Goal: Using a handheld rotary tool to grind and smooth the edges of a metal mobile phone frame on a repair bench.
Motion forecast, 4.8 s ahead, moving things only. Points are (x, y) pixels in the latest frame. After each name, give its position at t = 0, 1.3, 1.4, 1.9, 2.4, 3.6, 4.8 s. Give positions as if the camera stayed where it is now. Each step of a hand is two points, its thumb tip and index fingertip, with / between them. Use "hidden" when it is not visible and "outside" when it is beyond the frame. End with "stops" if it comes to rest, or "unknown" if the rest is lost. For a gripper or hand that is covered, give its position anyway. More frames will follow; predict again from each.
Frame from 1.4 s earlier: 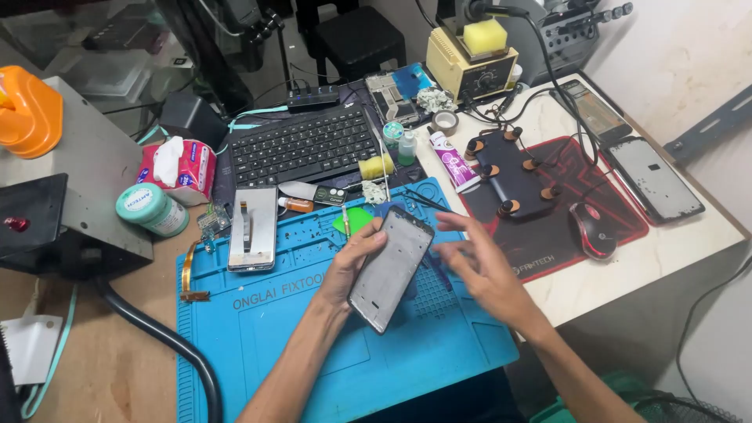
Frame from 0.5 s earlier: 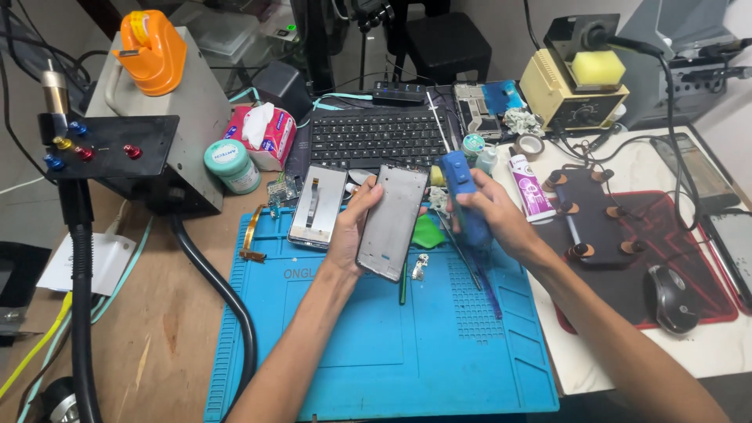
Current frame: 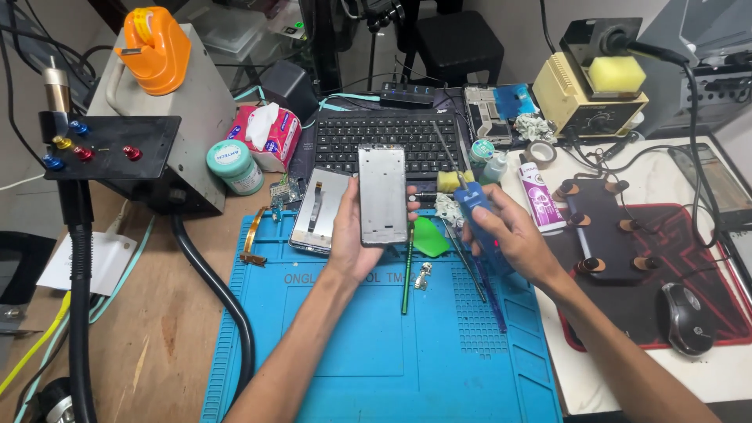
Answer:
metal phone frame: (383, 195) (341, 169) (343, 168) (343, 168) (356, 173) (381, 185) (373, 178)
blue rotary tool: (482, 221) (462, 246) (462, 246) (462, 246) (459, 250) (451, 258) (479, 226)
left hand: (352, 180)/(382, 173) (310, 165)/(333, 142) (311, 165)/(333, 142) (311, 164)/(335, 145) (326, 166)/(351, 149) (354, 175)/(380, 161) (355, 177)/(373, 152)
right hand: (472, 209)/(459, 205) (443, 265)/(451, 233) (445, 266)/(453, 233) (443, 267)/(450, 233) (442, 271)/(449, 239) (435, 279)/(438, 246) (458, 243)/(471, 206)

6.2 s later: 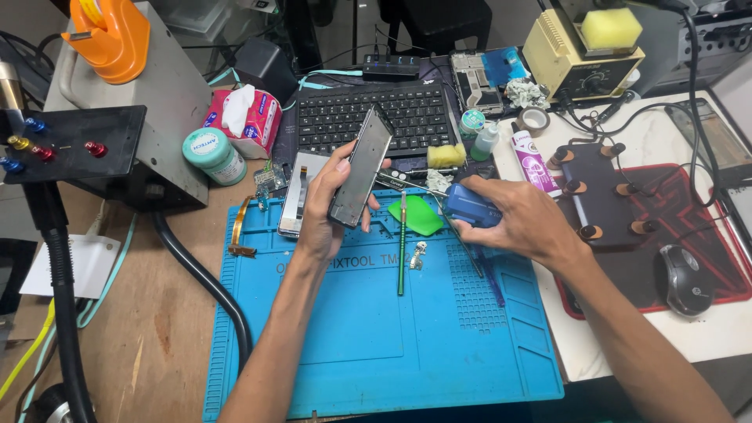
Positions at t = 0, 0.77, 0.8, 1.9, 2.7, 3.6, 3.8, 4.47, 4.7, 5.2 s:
metal phone frame: (361, 166) (358, 166) (358, 166) (359, 167) (358, 163) (357, 168) (357, 168) (359, 178) (359, 185) (361, 185)
left hand: (347, 164)/(371, 138) (343, 163)/(369, 137) (343, 163)/(369, 137) (343, 164)/(370, 137) (344, 163)/(365, 134) (338, 164)/(367, 136) (338, 162)/(366, 137) (339, 160)/(372, 152) (342, 160)/(377, 159) (346, 163)/(379, 158)
right hand: (450, 226)/(460, 190) (448, 226)/(458, 193) (448, 226)/(458, 193) (452, 229)/(462, 194) (453, 230)/(460, 195) (452, 232)/(459, 195) (452, 234)/(458, 198) (458, 233)/(461, 198) (460, 238)/(459, 205) (461, 239)/(461, 205)

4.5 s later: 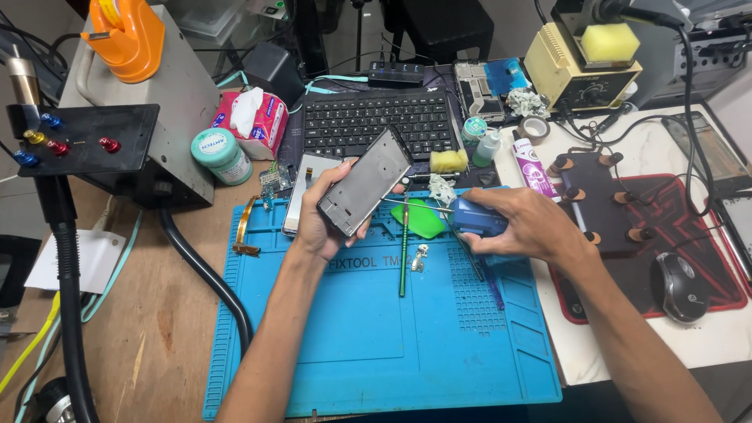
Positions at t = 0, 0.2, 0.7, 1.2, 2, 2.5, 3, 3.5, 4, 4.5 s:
metal phone frame: (365, 182) (365, 189) (367, 189) (370, 189) (370, 186) (369, 182) (371, 182) (372, 183) (381, 187) (377, 218)
left hand: (347, 164)/(379, 157) (350, 164)/(384, 164) (354, 167)/(385, 163) (355, 168)/(387, 162) (350, 169)/(385, 161) (348, 164)/(384, 155) (352, 168)/(385, 156) (354, 169)/(388, 155) (364, 175)/(391, 159) (371, 207)/(377, 199)
right hand: (461, 239)/(463, 204) (463, 244)/(462, 211) (463, 245)/(464, 211) (471, 243)/(470, 208) (469, 243)/(469, 207) (470, 239)/(469, 202) (474, 236)/(473, 200) (463, 246)/(461, 212) (456, 233)/(456, 201) (464, 213)/(458, 203)

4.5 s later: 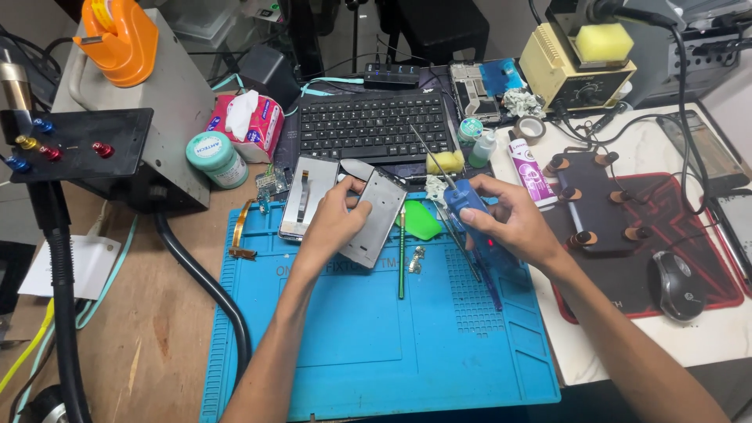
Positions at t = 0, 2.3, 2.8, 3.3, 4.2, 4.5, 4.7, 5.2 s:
metal phone frame: (372, 219) (409, 213) stops
blue rotary tool: (475, 221) (485, 222) (488, 220) (484, 222) (434, 224) (416, 230) (416, 232) (426, 233)
black tweezers: hidden hidden hidden hidden (490, 199) (486, 199) (489, 171) (500, 163)
right hand: (458, 213)/(452, 203) (470, 206)/(460, 200) (473, 206)/(462, 200) (472, 198)/(463, 196) (492, 198)/(497, 190) (492, 209)/(487, 191) (491, 180)/(481, 165) (505, 159)/(475, 157)

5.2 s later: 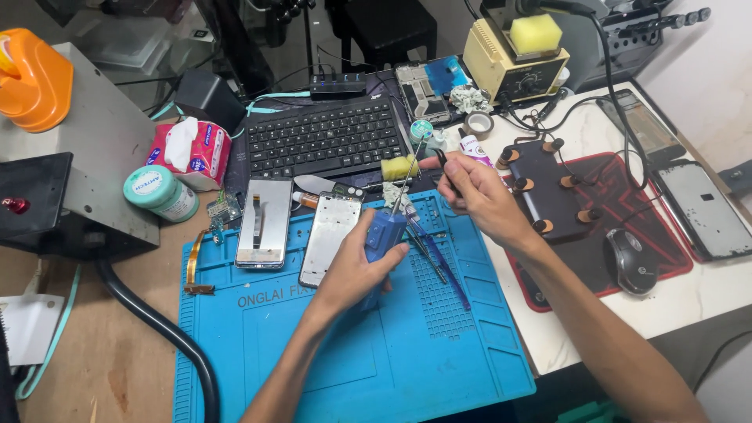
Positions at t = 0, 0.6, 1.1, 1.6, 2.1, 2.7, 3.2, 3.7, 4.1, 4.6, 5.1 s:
blue rotary tool: (380, 244) (382, 242) (370, 245) (365, 245) (351, 252) (324, 267) (299, 246) (335, 248) (346, 245) (345, 245) (342, 240)
black tweezers: (444, 165) (457, 183) (451, 191) (461, 185) hidden hidden (438, 212) (441, 221) (444, 218) (444, 214) (450, 199)
left hand: (406, 250)/(398, 233) (398, 257)/(387, 235) (380, 268)/(374, 231) (375, 275)/(368, 236) (361, 279)/(356, 243) (314, 299)/(318, 254) (310, 274)/(307, 248) (350, 279)/(343, 238) (360, 275)/(353, 233) (356, 276)/(351, 236) (351, 271)/(344, 231)
right hand: (447, 161)/(420, 162) (438, 171)/(427, 188) (428, 186)/(421, 185) (437, 177)/(430, 179) (436, 180)/(430, 182) (423, 195)/(419, 196) (422, 185)/(414, 188) (424, 187)/(416, 181) (428, 184)/(415, 179) (430, 184)/(421, 183) (442, 170)/(437, 174)

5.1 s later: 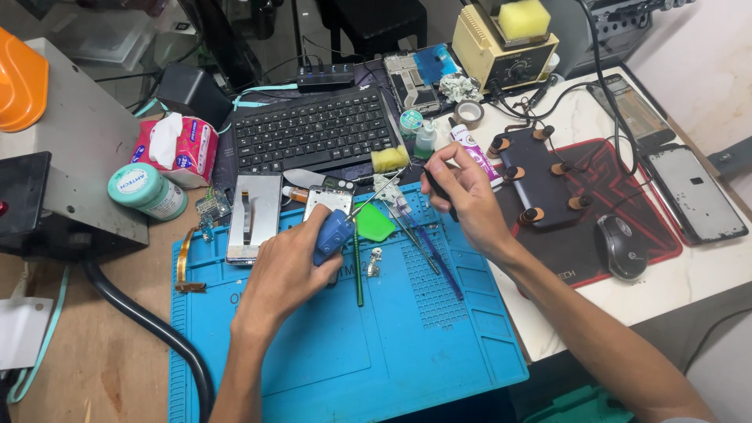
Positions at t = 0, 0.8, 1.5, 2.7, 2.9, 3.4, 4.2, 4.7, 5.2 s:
blue rotary tool: (333, 235) (335, 235) (336, 233) (330, 231) (315, 227) (328, 230) (333, 231) stops
black tweezers: (439, 190) (420, 174) (426, 175) (430, 188) (448, 170) (422, 174) (422, 173) (421, 174) (430, 181)
left hand: (342, 266)/(334, 226) (338, 262)/(333, 223) (338, 261)/(334, 220) (322, 258)/(325, 210) (314, 251)/(312, 205) (327, 254)/(324, 210) (329, 255)/(328, 210) stops
right hand: (431, 161)/(426, 165) (416, 184)/(414, 158) (418, 181)/(412, 159) (417, 187)/(407, 167) (431, 173)/(422, 152) (417, 187)/(410, 160) (416, 186)/(413, 157) (416, 187)/(415, 157) (415, 186)/(408, 181)

